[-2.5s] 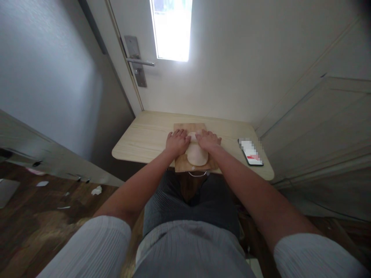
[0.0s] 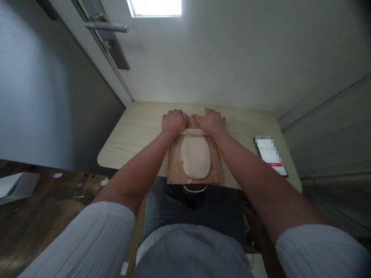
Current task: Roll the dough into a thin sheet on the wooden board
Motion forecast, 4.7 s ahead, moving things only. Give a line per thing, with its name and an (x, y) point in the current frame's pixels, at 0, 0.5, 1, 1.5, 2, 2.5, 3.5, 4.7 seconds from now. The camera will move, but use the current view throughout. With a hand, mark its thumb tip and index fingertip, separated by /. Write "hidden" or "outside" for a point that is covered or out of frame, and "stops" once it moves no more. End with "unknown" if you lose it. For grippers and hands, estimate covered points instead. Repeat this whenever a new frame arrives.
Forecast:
left hand: (186, 115)/(182, 118) (185, 117)/(182, 119) (185, 122)/(184, 118) (186, 128)/(183, 124) (185, 132)/(183, 130) (185, 132)/(183, 130) (186, 124)/(185, 118) (185, 118)/(182, 114)
right hand: (194, 115)/(206, 112) (194, 117)/(206, 114) (194, 121)/(206, 117) (197, 126)/(208, 120) (198, 130)/(207, 126) (198, 130)/(206, 125) (195, 121)/(207, 116) (196, 114)/(208, 113)

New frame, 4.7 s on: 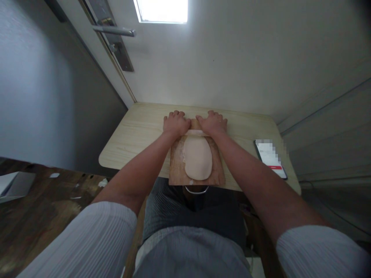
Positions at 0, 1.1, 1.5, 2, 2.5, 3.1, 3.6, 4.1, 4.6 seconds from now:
wooden rolling pin: (195, 134) (195, 140) (194, 143) (194, 143) (194, 140) (194, 138) stops
left hand: (187, 120)/(184, 116) (189, 136)/(185, 133) (189, 141)/(184, 135) (189, 141)/(184, 132) (189, 139)/(185, 133) (190, 136)/(185, 134) (189, 134)/(186, 133) (189, 132)/(185, 131) (189, 130)/(186, 129)
right hand: (198, 116)/(209, 115) (201, 133)/(207, 130) (200, 138)/(206, 134) (200, 138)/(206, 134) (199, 136)/(206, 134) (201, 134)/(206, 131) (201, 132)/(206, 129) (201, 131)/(206, 128) (201, 130)/(206, 125)

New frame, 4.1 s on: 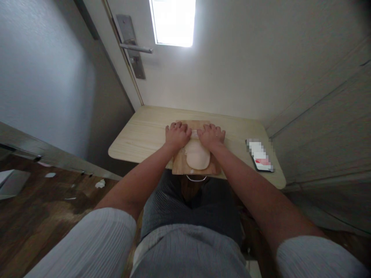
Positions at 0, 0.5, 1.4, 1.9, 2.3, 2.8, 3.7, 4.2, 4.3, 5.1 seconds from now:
wooden rolling pin: (194, 134) (194, 134) (195, 134) (195, 132) (195, 132) (195, 133) (194, 139) (194, 142) (194, 142) (194, 132)
left hand: (190, 129)/(187, 130) (190, 128)/(187, 128) (190, 124)/(188, 123) (190, 122)/(188, 118) (190, 121)/(188, 119) (190, 124)/(188, 122) (189, 137)/(185, 130) (192, 146)/(184, 135) (192, 147)/(184, 135) (192, 122)/(189, 117)
right hand: (200, 130)/(205, 128) (200, 129)/(205, 126) (200, 125)/(204, 122) (199, 123)/(204, 119) (198, 122)/(204, 118) (199, 124)/(205, 119) (198, 136)/(203, 131) (197, 144)/(205, 135) (196, 145)/(204, 135) (197, 121)/(202, 117)

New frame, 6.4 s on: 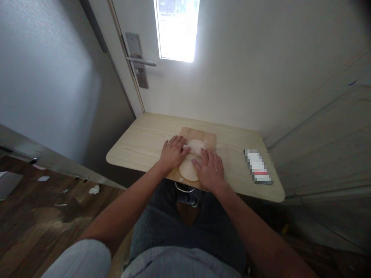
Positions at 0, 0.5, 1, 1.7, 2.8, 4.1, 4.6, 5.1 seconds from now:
wooden rolling pin: (194, 152) (201, 149) (206, 156) (205, 153) (205, 146) (206, 147) (204, 148) (204, 153)
left hand: (189, 148)/(187, 141) (193, 144)/(191, 142) (200, 144)/(200, 137) (202, 140)/(202, 135) (202, 129)/(199, 129) (203, 130)/(201, 130) (203, 134)/(201, 132) (201, 143)/(199, 136)
right hand: (194, 160)/(202, 149) (208, 154)/(209, 151) (214, 162)/(214, 159) (212, 150)/(216, 143) (212, 136)/(216, 133) (212, 139)/(217, 135) (210, 143)/(216, 139) (209, 156)/(216, 148)

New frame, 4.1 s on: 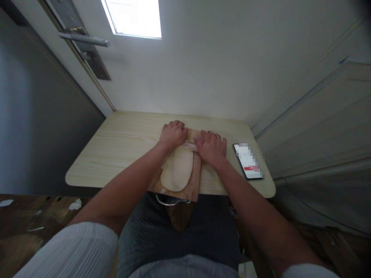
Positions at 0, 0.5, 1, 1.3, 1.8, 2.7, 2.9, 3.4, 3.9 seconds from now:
wooden rolling pin: (191, 147) (190, 149) (189, 155) (189, 158) (188, 150) (186, 145) (186, 143) (185, 141) (185, 139)
left hand: (186, 129)/(184, 128) (186, 133)/(185, 130) (184, 145)/(183, 136) (183, 150)/(181, 141) (183, 143)/(181, 136) (182, 131)/(181, 127) (181, 128)/(180, 126) (181, 120)/(179, 123) (181, 118)/(178, 120)
right hand: (197, 138)/(203, 132) (196, 144)/(202, 137) (195, 160)/(202, 148) (193, 165)/(202, 152) (192, 150)/(199, 142) (190, 133)/(196, 127) (188, 131)/(195, 125) (187, 127)/(195, 123) (187, 125)/(195, 123)

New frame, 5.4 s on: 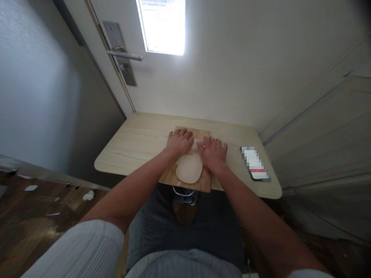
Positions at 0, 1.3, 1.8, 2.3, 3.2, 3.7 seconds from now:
wooden rolling pin: (195, 147) (197, 155) (204, 152) (200, 146) (195, 145) (195, 146)
flat oval dough: (190, 164) (191, 162) (191, 160) (193, 151) (193, 153) (193, 155)
wooden cutting board with metal handle: (189, 158) (188, 158) (189, 157) (189, 151) stops
left hand: (192, 138)/(192, 135) (187, 159)/(184, 146) (185, 184)/(185, 163) (198, 171)/(192, 155) (189, 130)/(188, 126) (194, 129)/(191, 125)
right hand: (200, 143)/(205, 139) (204, 159)/(206, 156) (215, 159)/(216, 158) (211, 151)/(212, 150) (204, 143)/(207, 146) (203, 138)/(205, 132)

